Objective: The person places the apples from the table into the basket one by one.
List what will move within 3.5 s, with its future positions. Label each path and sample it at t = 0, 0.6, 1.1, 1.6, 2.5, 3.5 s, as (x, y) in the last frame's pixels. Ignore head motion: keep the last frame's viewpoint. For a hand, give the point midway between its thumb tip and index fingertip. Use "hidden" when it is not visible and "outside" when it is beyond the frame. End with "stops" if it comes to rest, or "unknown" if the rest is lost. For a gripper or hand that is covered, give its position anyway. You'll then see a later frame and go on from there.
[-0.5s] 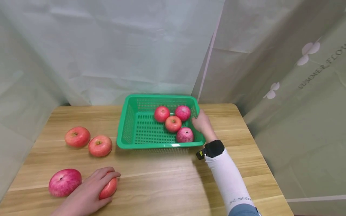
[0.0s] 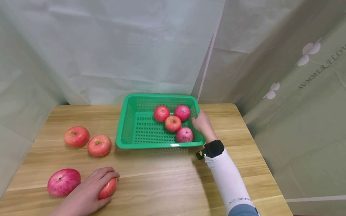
red-orange apple: (105, 186) (106, 187) (107, 183) (119, 176) (141, 149) (162, 134)
left hand: (110, 189) (110, 188) (111, 186) (125, 180) (145, 155) (162, 136)

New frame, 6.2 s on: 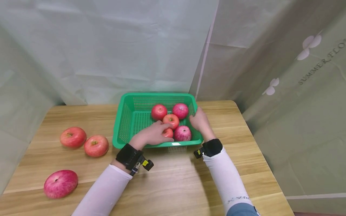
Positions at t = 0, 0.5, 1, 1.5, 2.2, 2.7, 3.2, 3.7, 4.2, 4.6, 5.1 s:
left hand: (167, 133) (166, 136) (167, 135) (167, 135) (167, 133) (167, 132) (163, 127) (159, 128) (155, 129) (152, 128) (141, 126)

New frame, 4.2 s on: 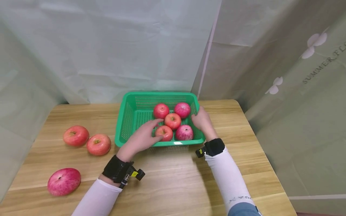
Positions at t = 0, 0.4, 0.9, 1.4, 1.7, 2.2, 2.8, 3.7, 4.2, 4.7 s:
left hand: (157, 128) (154, 127) (143, 125) (118, 120) (99, 122) (98, 130) (100, 133) (103, 141) stops

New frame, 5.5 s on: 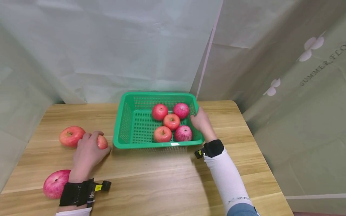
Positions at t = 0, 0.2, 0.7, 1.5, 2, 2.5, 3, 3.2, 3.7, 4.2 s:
red-orange apple: (97, 143) (97, 144) (97, 143) (95, 138) (93, 132) (96, 128) (112, 121) (119, 122) (129, 120) (138, 120)
left hand: (99, 142) (98, 142) (98, 140) (96, 134) (94, 126) (96, 122) (113, 118) (120, 120) (128, 118) (139, 120)

